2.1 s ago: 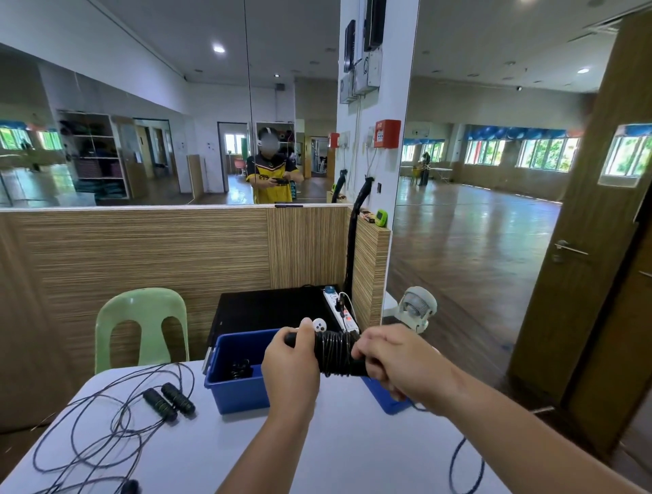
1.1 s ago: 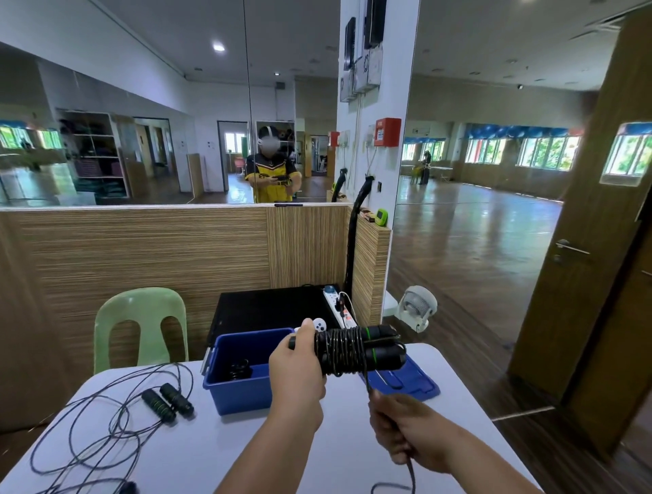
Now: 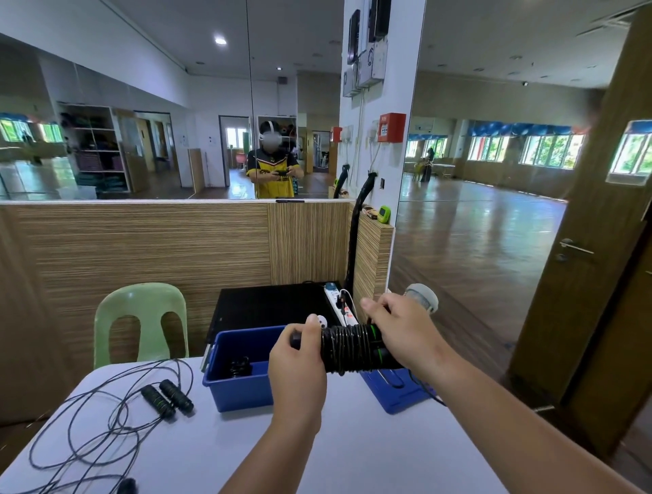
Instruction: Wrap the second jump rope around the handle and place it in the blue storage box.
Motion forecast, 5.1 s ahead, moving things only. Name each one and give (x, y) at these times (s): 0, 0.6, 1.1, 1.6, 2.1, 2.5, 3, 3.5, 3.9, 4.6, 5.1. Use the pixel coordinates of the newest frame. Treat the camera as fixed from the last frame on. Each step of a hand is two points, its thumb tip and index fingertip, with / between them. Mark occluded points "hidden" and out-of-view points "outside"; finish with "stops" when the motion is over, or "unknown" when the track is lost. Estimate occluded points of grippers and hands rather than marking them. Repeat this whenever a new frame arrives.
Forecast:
black jump rope with green-striped handles: (348, 348) (361, 355) (366, 360) (360, 370) (345, 363) (344, 349) (367, 358) (388, 391) (380, 411) (387, 404) (378, 406)
left hand: (313, 316)/(326, 341) (363, 389)/(391, 321) (352, 372)/(392, 327) (348, 378)/(390, 342) (335, 370)/(370, 328) (335, 360)/(359, 304) (366, 382)/(388, 321) (374, 420)/(416, 355) (352, 441)/(409, 385) (373, 443)/(405, 370) (377, 450)/(392, 373)
right hand: (363, 297)/(380, 323) (375, 301)/(386, 328) (374, 303)/(382, 329) (365, 309)/(378, 332) (367, 356)/(366, 376) (380, 396)/(376, 417) (384, 418)/(393, 433) (393, 374)/(392, 371) (374, 355)/(379, 353) (384, 349)/(400, 361) (397, 374)/(391, 374)

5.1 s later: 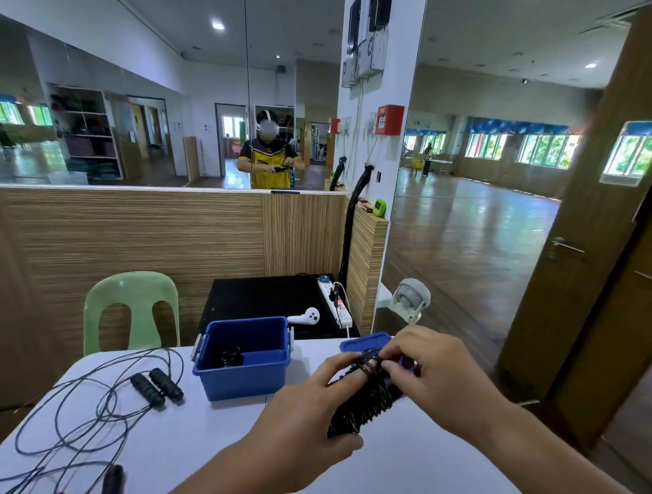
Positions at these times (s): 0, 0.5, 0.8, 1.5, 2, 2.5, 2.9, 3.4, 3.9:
black jump rope with green-striped handles: (367, 397) (361, 396) (358, 395) (352, 394) (350, 395) (348, 396) (353, 393) (354, 386) (354, 399)
left hand: (364, 440)/(382, 365) (365, 439)/(377, 366) (361, 430)/(373, 361) (357, 429)/(363, 368) (366, 431)/(358, 364) (366, 431)/(375, 369) (374, 418)/(362, 361) (381, 415)/(354, 370) (363, 384)/(346, 387)
right hand: (386, 365)/(380, 365) (376, 400)/(377, 382) (366, 378)/(370, 374) (365, 369)/(364, 383) (357, 394)/(364, 397) (364, 393)/(355, 390) (366, 380)/(366, 385) (376, 376)/(373, 385) (367, 391)/(356, 396)

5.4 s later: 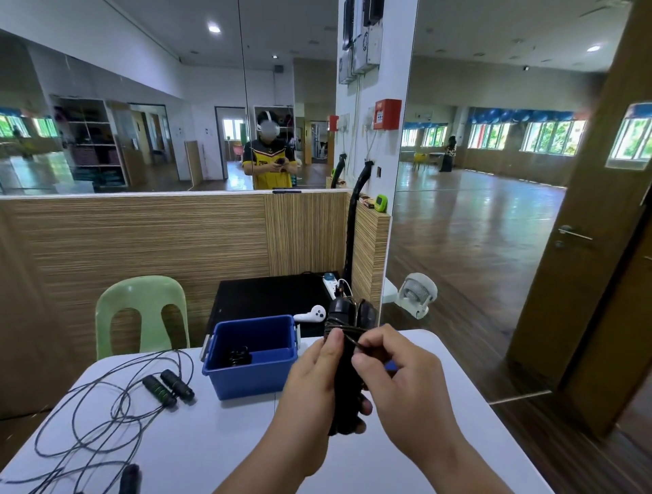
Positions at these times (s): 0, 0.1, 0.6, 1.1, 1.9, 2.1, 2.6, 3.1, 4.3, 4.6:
black jump rope with green-striped handles: (347, 365) (346, 361) (344, 355) (343, 354) (348, 351) (357, 350) (343, 358) (268, 340) (257, 335) (255, 341)
left hand: (342, 328)/(369, 348) (337, 325)/(367, 342) (332, 321)/(359, 332) (326, 321)/(358, 331) (326, 347)/(338, 319) (336, 349)/(345, 322) (320, 362)/(328, 334) (254, 344)/(259, 323) (212, 352)/(192, 341) (210, 356)/(195, 344)
right hand: (360, 355)/(359, 368) (358, 349)/(359, 364) (355, 342)/(355, 355) (372, 347)/(371, 332) (367, 351)/(363, 324) (371, 351)/(368, 323) (350, 364)/(354, 334) (278, 346)/(278, 327) (261, 338)/(266, 330) (255, 340)/(261, 337)

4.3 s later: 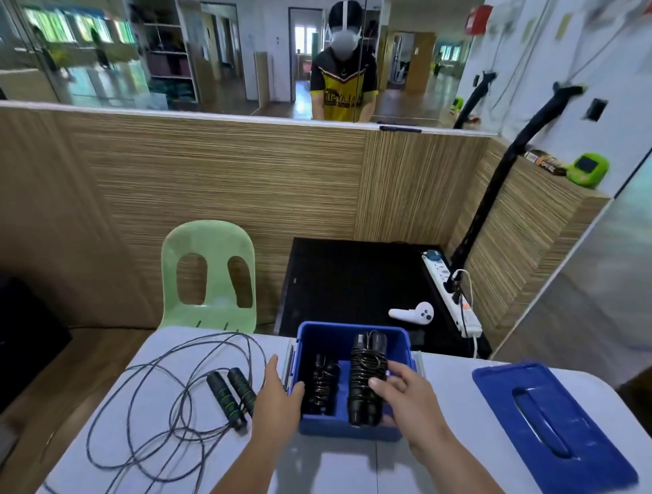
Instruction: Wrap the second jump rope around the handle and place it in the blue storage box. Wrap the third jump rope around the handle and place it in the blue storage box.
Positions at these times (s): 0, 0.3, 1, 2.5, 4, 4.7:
black jump rope with green-striped handles: (368, 377) (360, 376) (352, 396) (347, 395) (351, 388) (351, 388)
left hand: (298, 380)/(270, 353) (294, 388)/(274, 361) (295, 402)/(279, 376) (294, 397)/(279, 374) (301, 386)/(291, 385) (295, 397)/(272, 384)
right hand: (374, 384)/(379, 366) (360, 375)/(366, 367) (356, 398)/(367, 381) (354, 394)/(363, 383) (414, 387)/(430, 373) (439, 376)/(444, 362)

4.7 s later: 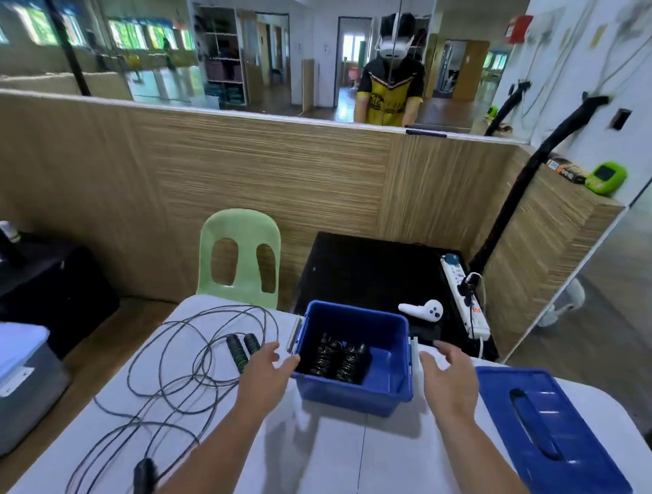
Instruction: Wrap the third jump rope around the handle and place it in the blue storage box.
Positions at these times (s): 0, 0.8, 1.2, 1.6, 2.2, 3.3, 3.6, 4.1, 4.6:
black jump rope with blue-striped handles: (146, 476) (146, 476) (146, 476) outside outside outside outside (181, 432) (434, 452)
left hand: (296, 354)/(279, 344) (139, 471)/(125, 451) outside outside outside outside/(130, 471) outside (139, 377)/(165, 377) (409, 422)/(392, 470)
right hand: (427, 353)/(434, 342) (222, 417)/(233, 393) (175, 475)/(193, 449) (172, 493)/(196, 472) (164, 479)/(162, 475) (124, 420)/(121, 460) (108, 428)/(109, 464) (152, 467)/(201, 427) (421, 475)/(443, 415)

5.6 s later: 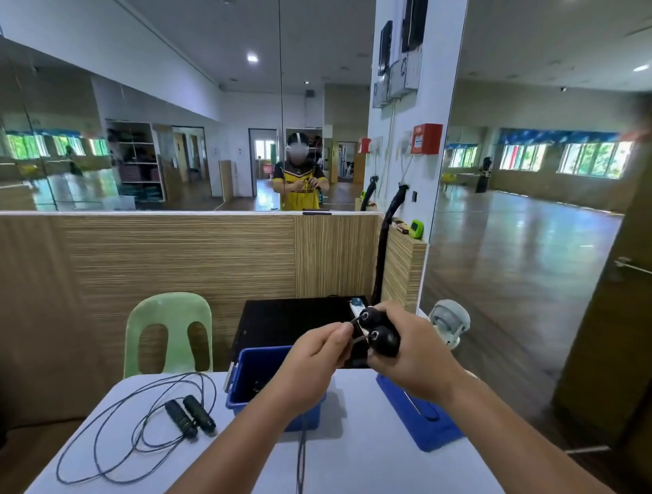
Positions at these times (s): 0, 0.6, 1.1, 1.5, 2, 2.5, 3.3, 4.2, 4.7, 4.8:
black jump rope with blue-striped handles: (379, 332) (390, 339) (384, 336) (380, 330) (375, 347) (375, 354) (382, 338) (349, 368) (349, 378) (350, 374)
left hand: (348, 325)/(349, 358) (344, 340)/(347, 375) (343, 348)/(345, 383) (349, 369)/(353, 404) (340, 376)/(340, 388) (335, 318)/(323, 344) (354, 364)/(362, 373) (315, 396)/(325, 403) (305, 355)/(314, 345) (305, 345)/(317, 341)
right hand: (371, 351)/(367, 325) (379, 333)/(371, 327) (380, 322)/(374, 292) (388, 312)/(385, 283) (384, 307)/(381, 300) (372, 317)/(378, 313) (393, 306)/(384, 317) (362, 317)/(349, 325) (341, 356)/(341, 341) (342, 354)/(344, 337)

